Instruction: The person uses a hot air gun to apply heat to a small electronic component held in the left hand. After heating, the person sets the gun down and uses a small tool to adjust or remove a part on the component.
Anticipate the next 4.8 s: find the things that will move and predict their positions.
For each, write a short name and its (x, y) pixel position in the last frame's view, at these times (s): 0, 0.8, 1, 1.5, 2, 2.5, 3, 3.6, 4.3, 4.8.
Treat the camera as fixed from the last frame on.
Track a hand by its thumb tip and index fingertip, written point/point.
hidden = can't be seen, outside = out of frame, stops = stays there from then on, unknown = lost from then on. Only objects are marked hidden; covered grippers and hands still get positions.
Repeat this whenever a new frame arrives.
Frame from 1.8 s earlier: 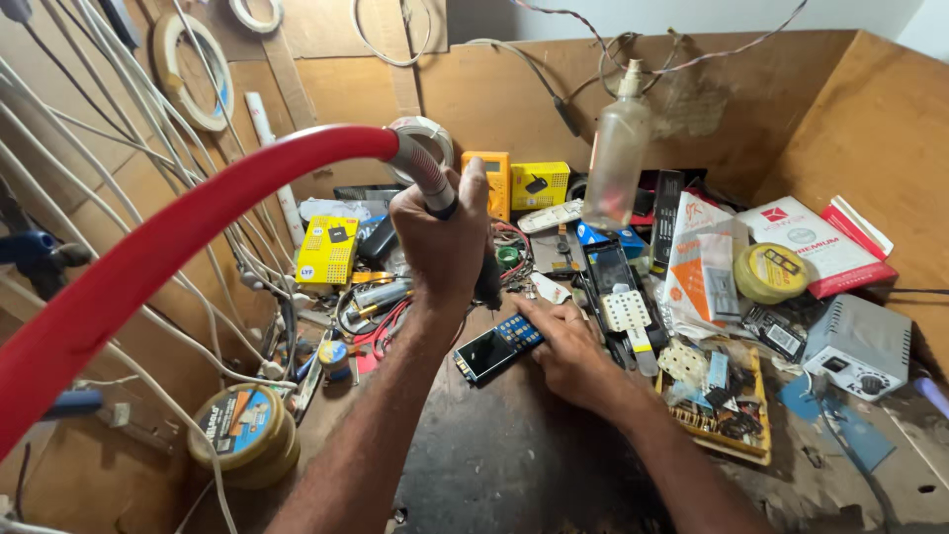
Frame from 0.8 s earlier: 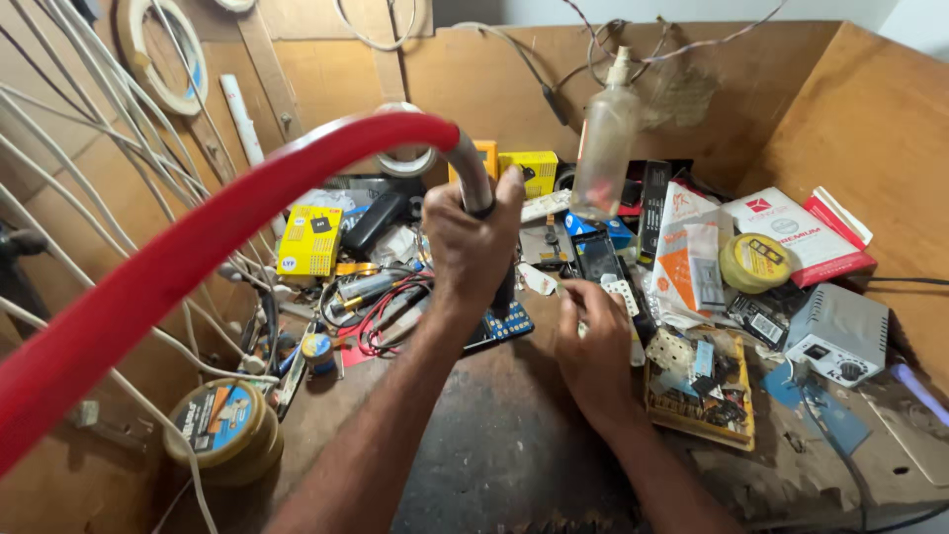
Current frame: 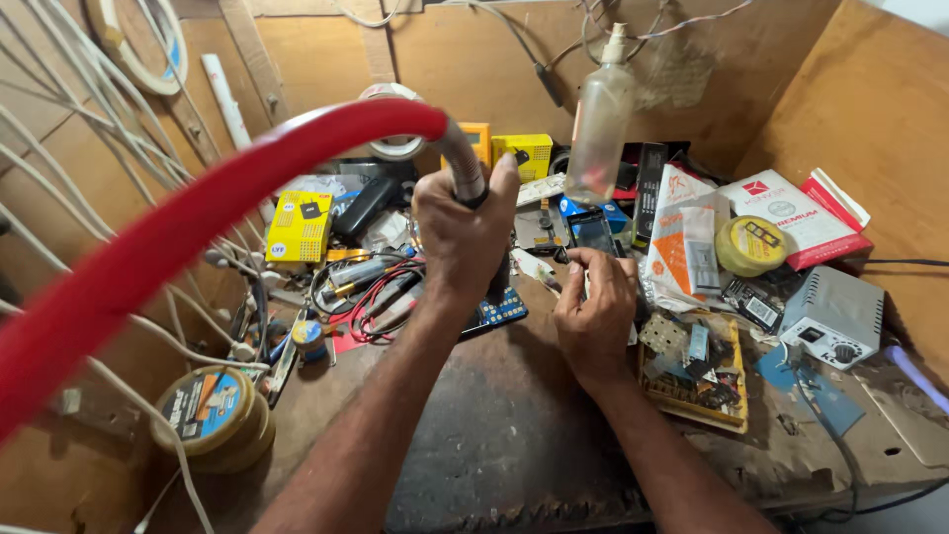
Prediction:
left hand: (505, 158)/(493, 207) (529, 160)/(502, 210) (542, 171)/(513, 210) (518, 155)/(509, 213) (527, 164)/(501, 220) (527, 166)/(507, 217) (528, 160)/(514, 217) (523, 155)/(511, 205) (513, 169)/(506, 216) (525, 166)/(512, 218)
right hand: (577, 264)/(574, 255) (578, 282)/(578, 270) stops

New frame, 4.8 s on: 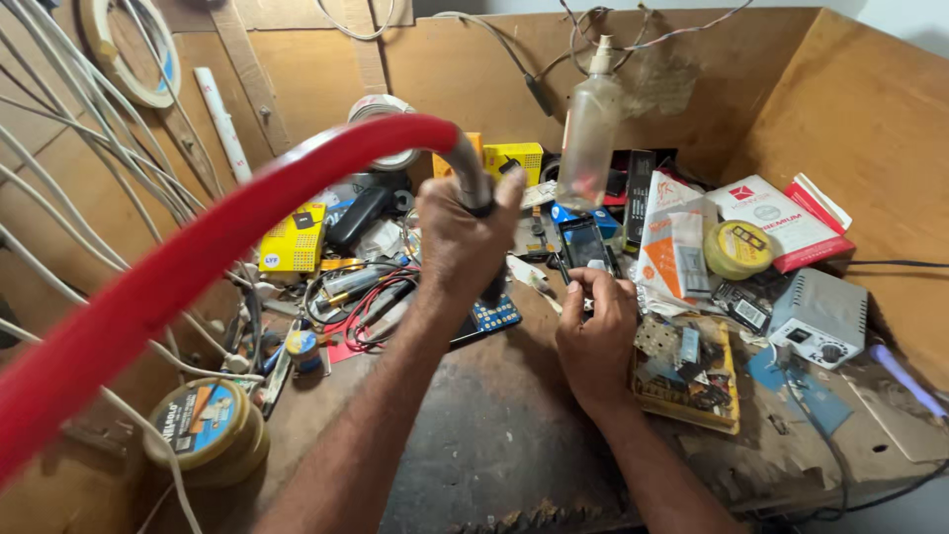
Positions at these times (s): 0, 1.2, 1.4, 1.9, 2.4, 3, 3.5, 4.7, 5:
hot air gun with red hose: (479, 206) (478, 198) (484, 203) (469, 195) (465, 192) (473, 195) (475, 200) stops
left hand: (516, 174)/(505, 226) (512, 162)/(508, 210) (527, 170)/(513, 219) (508, 165)/(504, 209) (498, 155)/(498, 206) (508, 159)/(510, 202) (508, 164)/(497, 214) (521, 166)/(518, 214) (518, 170)/(515, 217)

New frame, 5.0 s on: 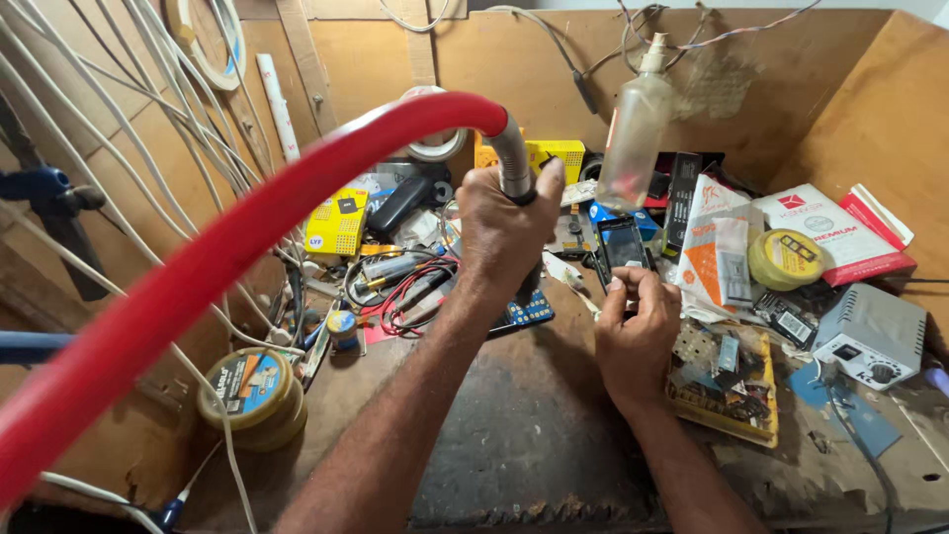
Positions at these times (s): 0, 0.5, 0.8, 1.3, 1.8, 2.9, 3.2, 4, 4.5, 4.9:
left hand: (561, 165)/(555, 213) (558, 160)/(550, 209) (561, 167)/(555, 213) (568, 168)/(557, 214) (567, 168)/(553, 218) (554, 162)/(546, 207) (552, 154)/(547, 195) (552, 151)/(549, 194) (555, 157)/(548, 191) (543, 153)/(531, 177)

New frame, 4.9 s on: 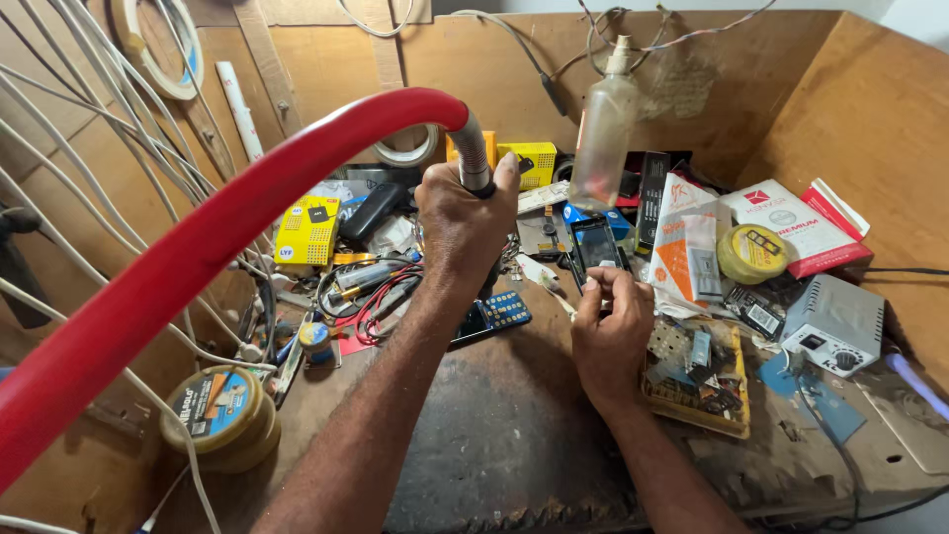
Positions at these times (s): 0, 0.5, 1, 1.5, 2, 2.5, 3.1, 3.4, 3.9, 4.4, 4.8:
hot air gun with red hose: (479, 187) (478, 187) (478, 189) (506, 203) (484, 198) (494, 195) (478, 189) (481, 181) (492, 193) (479, 183) (469, 186)
left hand: (513, 156)/(503, 180) (511, 159)/(504, 192) (514, 161)/(506, 194) (544, 179)/(538, 225) (524, 169)/(516, 217) (527, 164)/(526, 205) (510, 155)/(507, 199) (513, 145)/(503, 188) (526, 158)/(522, 200) (511, 150)/(504, 200) (510, 155)/(507, 202)

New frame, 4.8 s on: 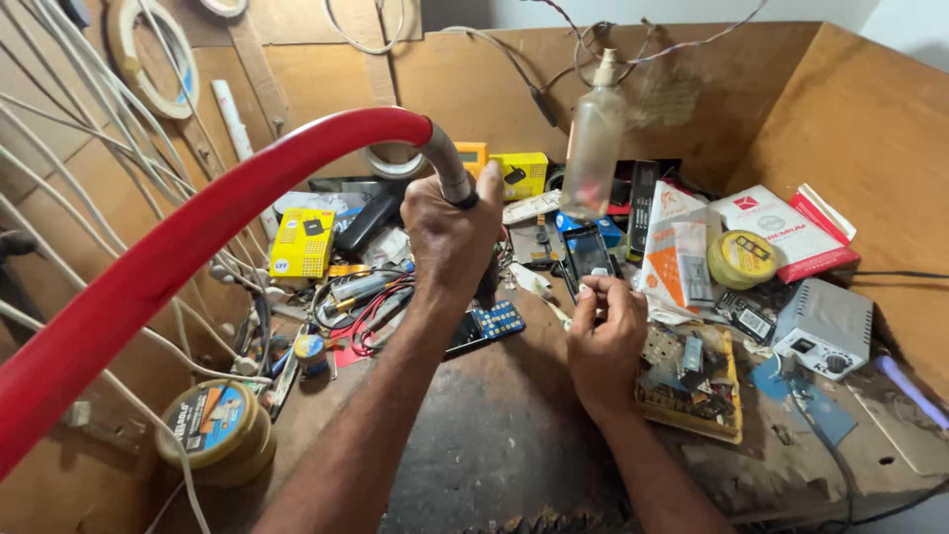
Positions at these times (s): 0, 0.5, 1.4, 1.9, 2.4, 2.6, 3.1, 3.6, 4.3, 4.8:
hot air gun with red hose: (461, 197) (479, 209) (483, 212) (479, 207) (488, 213) (479, 211) (473, 205) (493, 213) (459, 204) (471, 214)
left hand: (501, 166)/(499, 212) (511, 175)/(511, 219) (519, 180)/(514, 223) (517, 182)/(513, 226) (519, 179)/(516, 222) (520, 181)/(516, 227) (510, 178)/(511, 224) (527, 181)/(518, 226) (495, 172)/(496, 218) (504, 181)/(500, 226)

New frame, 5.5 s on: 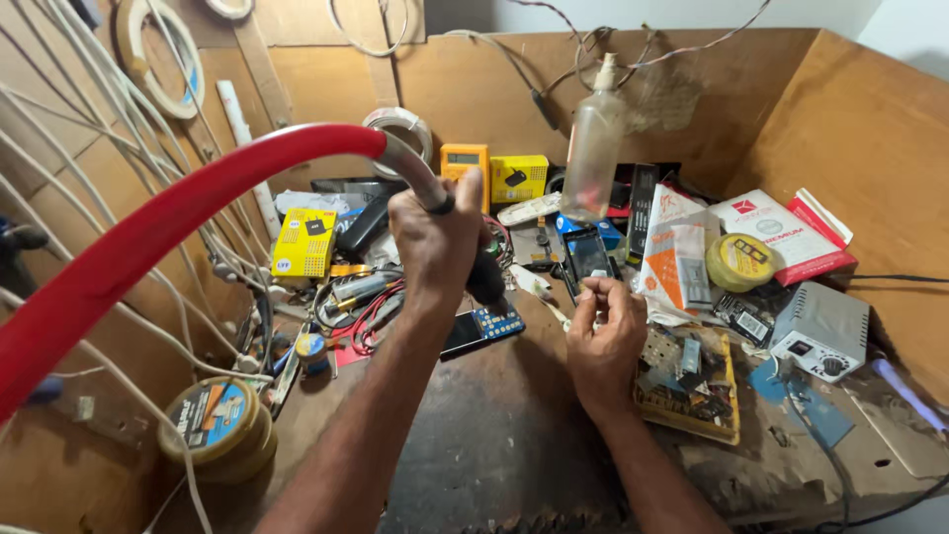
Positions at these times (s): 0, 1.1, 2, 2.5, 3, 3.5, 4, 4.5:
hot air gun with red hose: (439, 205) (432, 242) (435, 212) (441, 211) (447, 222) (455, 234) (439, 218) (455, 223)
left hand: (477, 175)/(483, 217) (462, 199)/(471, 241) (471, 183)/(476, 225) (476, 178)/(484, 218) (480, 189)/(481, 230) (492, 203)/(489, 233) (477, 184)/(478, 231) (493, 189)/(483, 231)
right hand: (587, 293)/(587, 283) (586, 293)/(589, 283) (586, 292)/(589, 283) (587, 292)/(591, 284) (586, 292)/(591, 283) (594, 291)/(596, 281) (609, 284)/(617, 275) (600, 282)/(608, 277)

